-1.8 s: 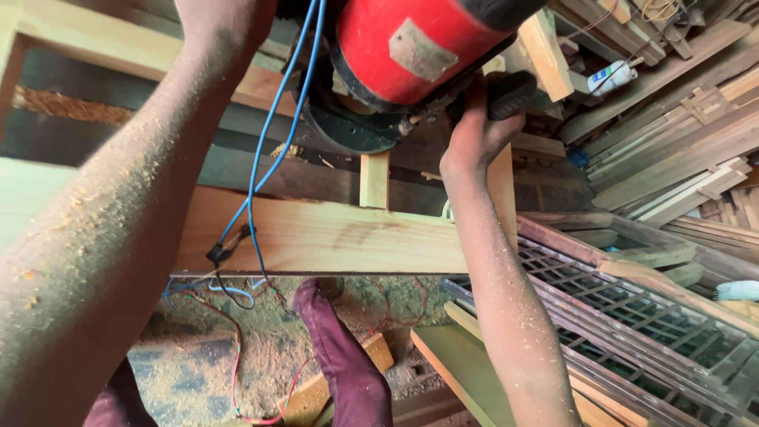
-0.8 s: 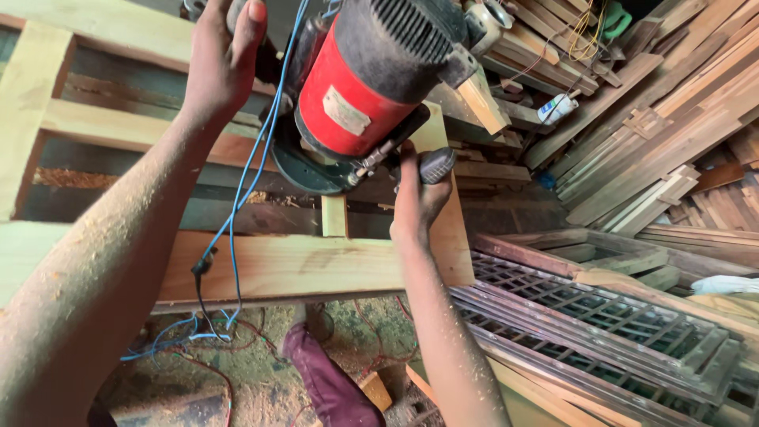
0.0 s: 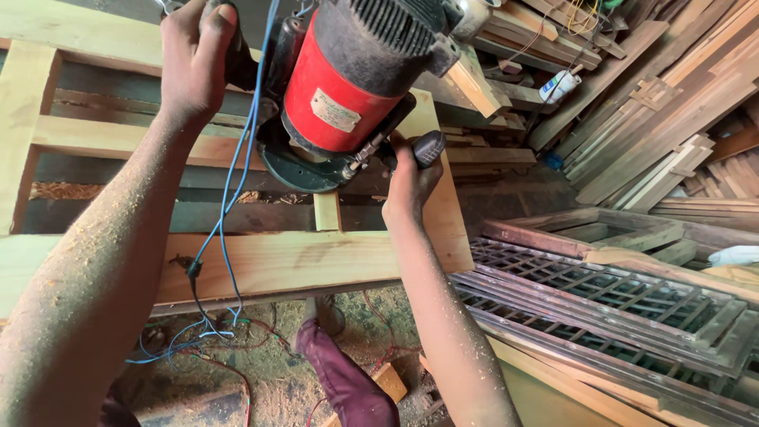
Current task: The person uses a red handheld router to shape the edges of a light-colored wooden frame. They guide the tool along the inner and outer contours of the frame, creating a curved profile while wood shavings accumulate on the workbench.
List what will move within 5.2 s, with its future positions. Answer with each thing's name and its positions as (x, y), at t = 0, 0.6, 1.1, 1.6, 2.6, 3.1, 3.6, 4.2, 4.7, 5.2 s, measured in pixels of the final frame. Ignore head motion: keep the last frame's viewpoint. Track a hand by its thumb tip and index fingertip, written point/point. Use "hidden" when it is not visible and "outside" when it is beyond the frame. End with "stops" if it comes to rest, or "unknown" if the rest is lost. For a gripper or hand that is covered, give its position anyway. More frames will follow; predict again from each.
red and black handheld router: (343, 93) (323, 83) (333, 95) (331, 80) (330, 82) (330, 82) (334, 74) (338, 61) (334, 59) (330, 58)
left hand: (222, 12)/(223, 42) (214, 7)/(226, 30) (219, 15)/(220, 41) (205, 20)/(205, 19) outside/(211, 33) (222, 21)/(210, 39) (228, 20)/(215, 44) (232, 9)/(225, 27) (242, 17)/(221, 31) (238, 9)/(238, 19)
right hand: (400, 135)/(410, 145) (389, 140)/(395, 155) (396, 136)/(403, 147) (392, 117)/(397, 131) (389, 117)/(394, 135) (392, 118)/(395, 137) (393, 110)/(397, 127) (398, 99)/(400, 115) (395, 96)/(398, 112) (392, 91)/(397, 105)

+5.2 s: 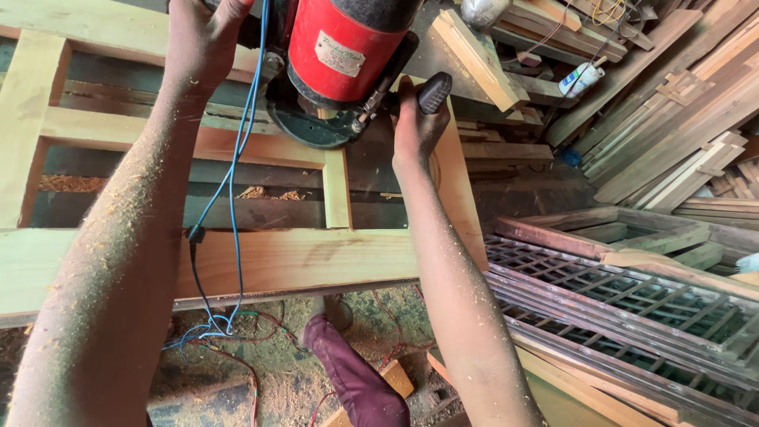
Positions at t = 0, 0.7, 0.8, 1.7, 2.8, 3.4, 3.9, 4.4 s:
red and black handheld router: (342, 45) (345, 32) (346, 31) (347, 36) (342, 51) (325, 65) (319, 75) (318, 75)
left hand: outside/(246, 5) outside outside outside outside/(221, 15) outside/(201, 33) (185, 12)/(188, 35) (187, 11)/(188, 50)
right hand: (407, 80)/(411, 95) (408, 75)/(411, 95) (408, 74)/(412, 94) (409, 72)/(411, 89) (403, 82)/(406, 97) (394, 94)/(404, 110) (392, 101)/(399, 109) (392, 102)/(399, 108)

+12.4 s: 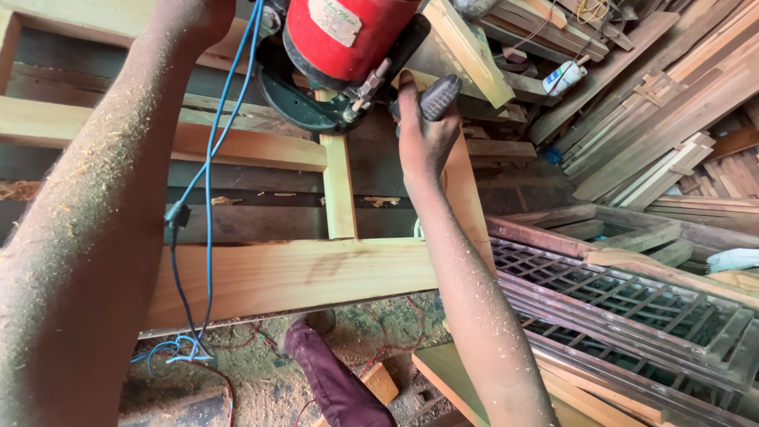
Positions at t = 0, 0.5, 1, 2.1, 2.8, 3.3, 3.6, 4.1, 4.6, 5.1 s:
red and black handheld router: (342, 24) (342, 20) (353, 17) (345, 9) (327, 4) (313, 3) outside outside outside outside
right hand: (406, 78)/(412, 93) (412, 65)/(414, 87) (418, 54)/(419, 60) (409, 42)/(416, 57) (397, 37)/(406, 55) (390, 35)/(398, 53) (382, 31)/(390, 52) (372, 31)/(380, 51) (357, 22)/(364, 41) outside/(293, 9)

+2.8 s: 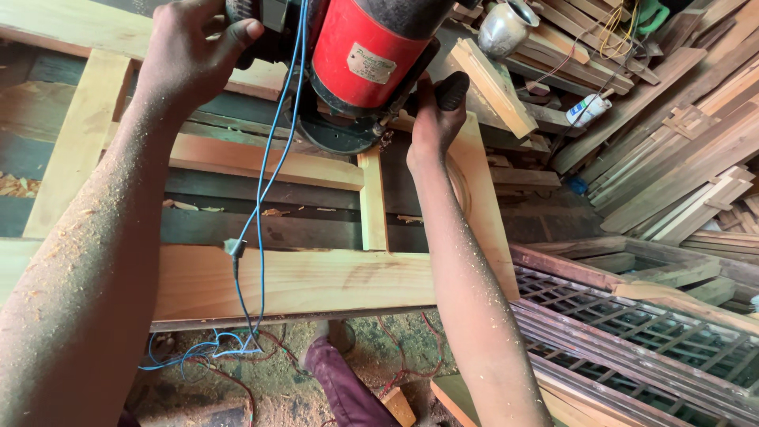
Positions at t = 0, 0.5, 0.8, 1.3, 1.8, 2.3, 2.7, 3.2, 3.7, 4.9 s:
red and black handheld router: (365, 52) (354, 51) (349, 42) (341, 41) (322, 28) outside outside (248, 10) (269, 14) (308, 35)
left hand: (254, 27)/(247, 21) (243, 22)/(235, 11) (235, 11)/outside (227, 13)/outside outside outside outside outside outside (185, 18)/(174, 5)
right hand: (424, 78)/(432, 94) (418, 77)/(425, 92) (411, 74)/(417, 91) (403, 74)/(409, 90) (389, 66)/(395, 82) (325, 45)/(336, 56) (327, 44)/(337, 59) (333, 44)/(342, 59) (347, 46)/(357, 65) (375, 57)/(384, 73)

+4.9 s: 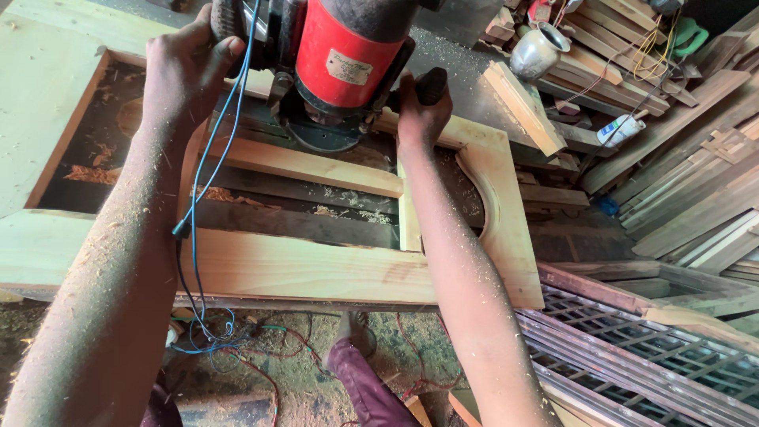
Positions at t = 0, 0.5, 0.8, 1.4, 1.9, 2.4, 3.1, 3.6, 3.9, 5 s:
red and black handheld router: (345, 56) (353, 61) (361, 66) (380, 70) (393, 73) (401, 74) (414, 74) (414, 68) (414, 66) (402, 63)
left hand: (238, 43)/(230, 32) (249, 52)/(233, 53) (255, 60)/(242, 48) (276, 65)/(262, 54) (293, 65)/(277, 61) (297, 68)/(286, 59) (315, 60)/(302, 58) (319, 44)/(312, 41) (318, 45)/(311, 28) (311, 39)/(299, 10)
right hand: (407, 75)/(415, 90) (414, 79)/(421, 91) (420, 81)/(428, 92) (433, 85)/(440, 94) (447, 87)/(452, 95) (455, 87)/(460, 98) (466, 97)/(473, 107) (470, 101)/(476, 109) (470, 100)/(476, 112) (459, 95)/(464, 108)

